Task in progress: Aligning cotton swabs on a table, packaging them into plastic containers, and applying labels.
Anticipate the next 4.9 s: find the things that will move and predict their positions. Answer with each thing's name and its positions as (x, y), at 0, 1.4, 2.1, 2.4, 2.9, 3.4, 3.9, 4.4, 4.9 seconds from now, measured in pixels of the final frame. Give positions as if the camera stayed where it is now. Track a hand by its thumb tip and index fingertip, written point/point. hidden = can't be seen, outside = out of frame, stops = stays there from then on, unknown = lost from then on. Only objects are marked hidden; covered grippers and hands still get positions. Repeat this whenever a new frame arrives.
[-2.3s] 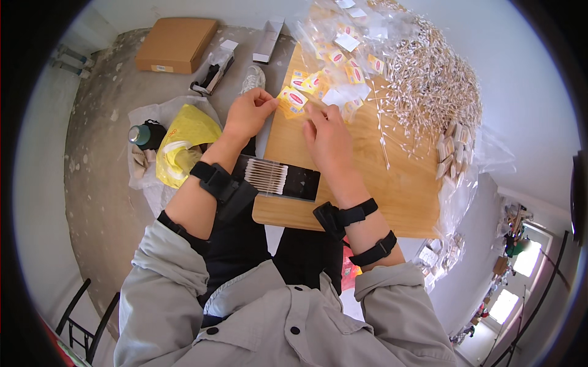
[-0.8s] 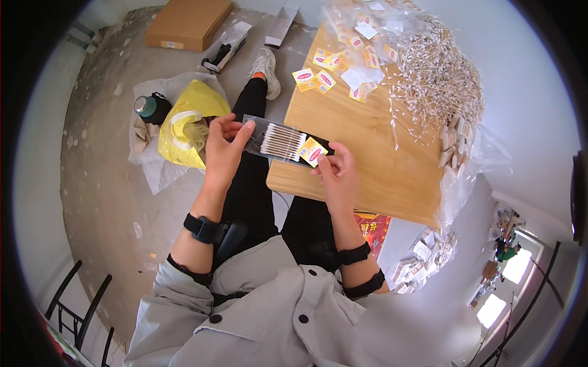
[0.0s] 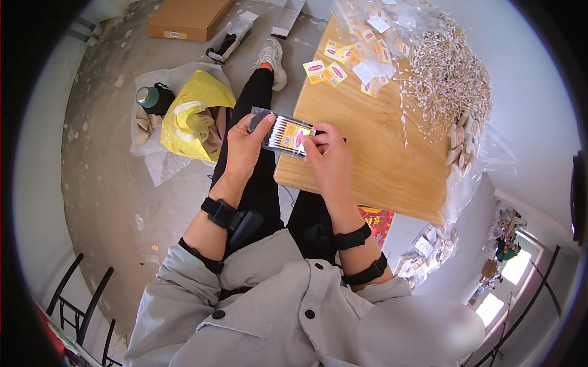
clear plastic pouch of cotton swabs: (283, 134) (251, 128) stops
flat black loading tray: (306, 142) (327, 147) stops
bunch of cotton swabs: hidden hidden (384, 120) (374, 129) (377, 142) (375, 161) (380, 145) (376, 149) (375, 156)
left hand: (271, 116)/(274, 121) (321, 113)/(314, 68) (368, 167)/(383, 126) (366, 173)/(377, 138) (371, 174)/(383, 142) (366, 191)/(383, 165) (369, 191)/(383, 161) (374, 188)/(383, 147) (369, 183)/(381, 146)
right hand: (304, 137)/(314, 128) (394, 136)/(402, 133) (384, 130)/(391, 124) (393, 100)/(405, 90) (411, 122)/(413, 119) (403, 141)/(406, 132) (393, 131)/(395, 128) (388, 155)/(393, 149) (398, 149)/(399, 148)

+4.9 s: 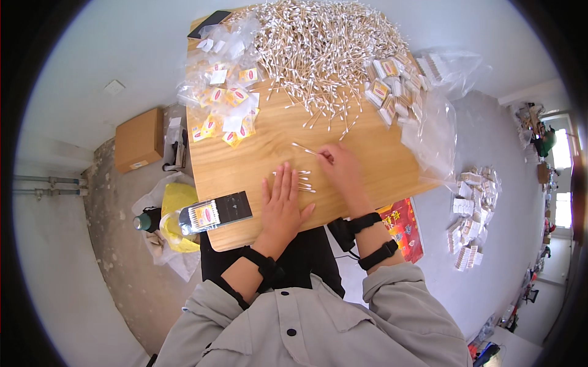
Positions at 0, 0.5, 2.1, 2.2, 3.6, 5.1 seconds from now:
left hand: (311, 205)/(293, 169) (307, 201)/(280, 161) (308, 209)/(286, 170) (308, 209)/(286, 170) unknown
right hand: (320, 156)/(321, 154) (326, 162)/(323, 151) (310, 180)/(311, 175) (310, 180)/(311, 176) (312, 179)/(317, 165) (329, 154)/(323, 147)

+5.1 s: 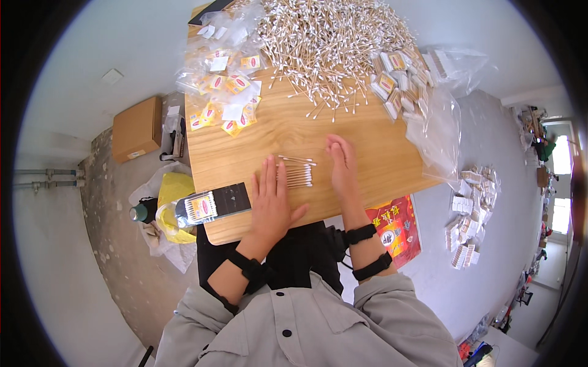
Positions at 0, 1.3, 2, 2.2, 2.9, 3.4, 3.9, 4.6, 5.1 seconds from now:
bunch of cotton swabs: (296, 173) (294, 174) (294, 176) (295, 176) (296, 175) (295, 176) (296, 175) (282, 180) (253, 188)
right hand: (332, 146)/(326, 138) (307, 167)/(308, 159) (307, 168)/(311, 164) (308, 168)/(312, 164) (310, 119)/(316, 112) (304, 157)/(301, 152) (300, 154)/(299, 149) (296, 157)/(287, 147) (266, 163)/(257, 153)

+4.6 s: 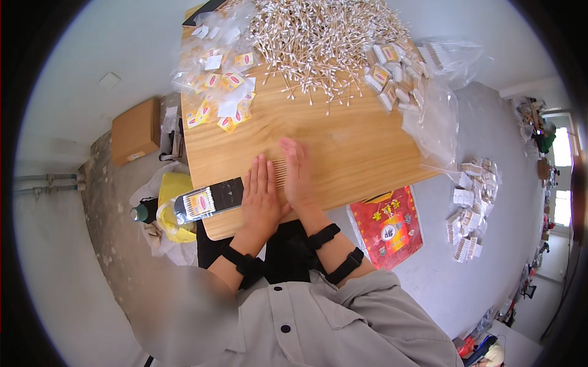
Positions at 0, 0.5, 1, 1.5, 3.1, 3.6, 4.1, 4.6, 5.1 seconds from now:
clear plastic pouch of cotton swabs: (194, 205) (194, 205) (194, 205) (194, 205) (194, 205) (210, 199) (208, 201) (205, 202) (200, 203)
bunch of cotton swabs: (278, 174) (249, 184) (249, 185) (250, 186) (239, 189) (238, 190) (229, 194) (218, 196) (212, 198)
left hand: (289, 199)/(268, 161) (266, 209)/(237, 172) (274, 207)/(239, 172) (277, 206)/(240, 172) (230, 202)/(204, 175) (187, 192)/(198, 197) stops
right hand: (291, 150)/(282, 141) (262, 158)/(254, 148) (272, 157)/(275, 143) (282, 147)/(286, 140) (257, 158)/(254, 142) (256, 159)/(252, 143) (250, 165)/(244, 149) (236, 167)/(232, 150) (242, 170)/(241, 157)

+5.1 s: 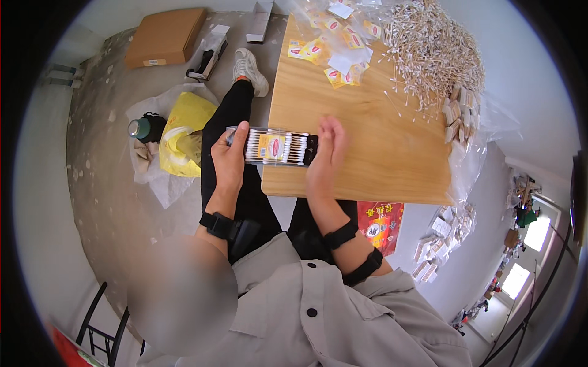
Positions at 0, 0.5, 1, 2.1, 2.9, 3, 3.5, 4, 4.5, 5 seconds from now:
flat black loading tray: (300, 149) (313, 151) stops
bunch of cotton swabs: (290, 148) (269, 146) (276, 146) stops
bunch of cotton swabs: hidden hidden hidden (389, 101) (378, 99) (369, 109) (355, 133) (358, 138) (362, 140) (362, 141)
left hand: (243, 125)/(249, 132) (243, 126)/(248, 133) (205, 133)/(201, 126) (359, 165)/(364, 131) (357, 165)/(361, 130) (352, 170)/(357, 136) unknown
right hand: (329, 132)/(327, 117) (287, 135)/(293, 116) (379, 121)/(394, 113) (388, 113)/(393, 111) (381, 115)/(388, 113) (376, 124)/(381, 121) (363, 120)/(365, 112) (367, 114)/(373, 111) (380, 110)/(380, 108) (402, 136)/(392, 124)

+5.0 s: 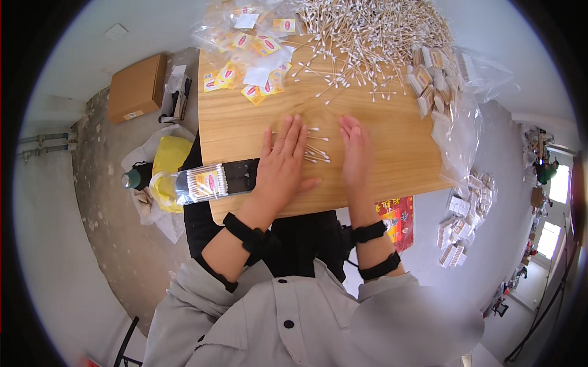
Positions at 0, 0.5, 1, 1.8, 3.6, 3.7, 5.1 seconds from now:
bunch of cotton swabs: (311, 147) (304, 154) (301, 156) (303, 156) (303, 152) stops
left hand: (313, 179)/(305, 124) (305, 175)/(286, 130) (309, 185)/(289, 139) (315, 183)/(300, 141) unknown
right hand: (356, 127)/(346, 117) (346, 144)/(332, 124) (338, 136)/(327, 119) (316, 142)/(318, 132) (307, 118)/(308, 117) (307, 119)/(307, 118) (330, 132)/(318, 116)

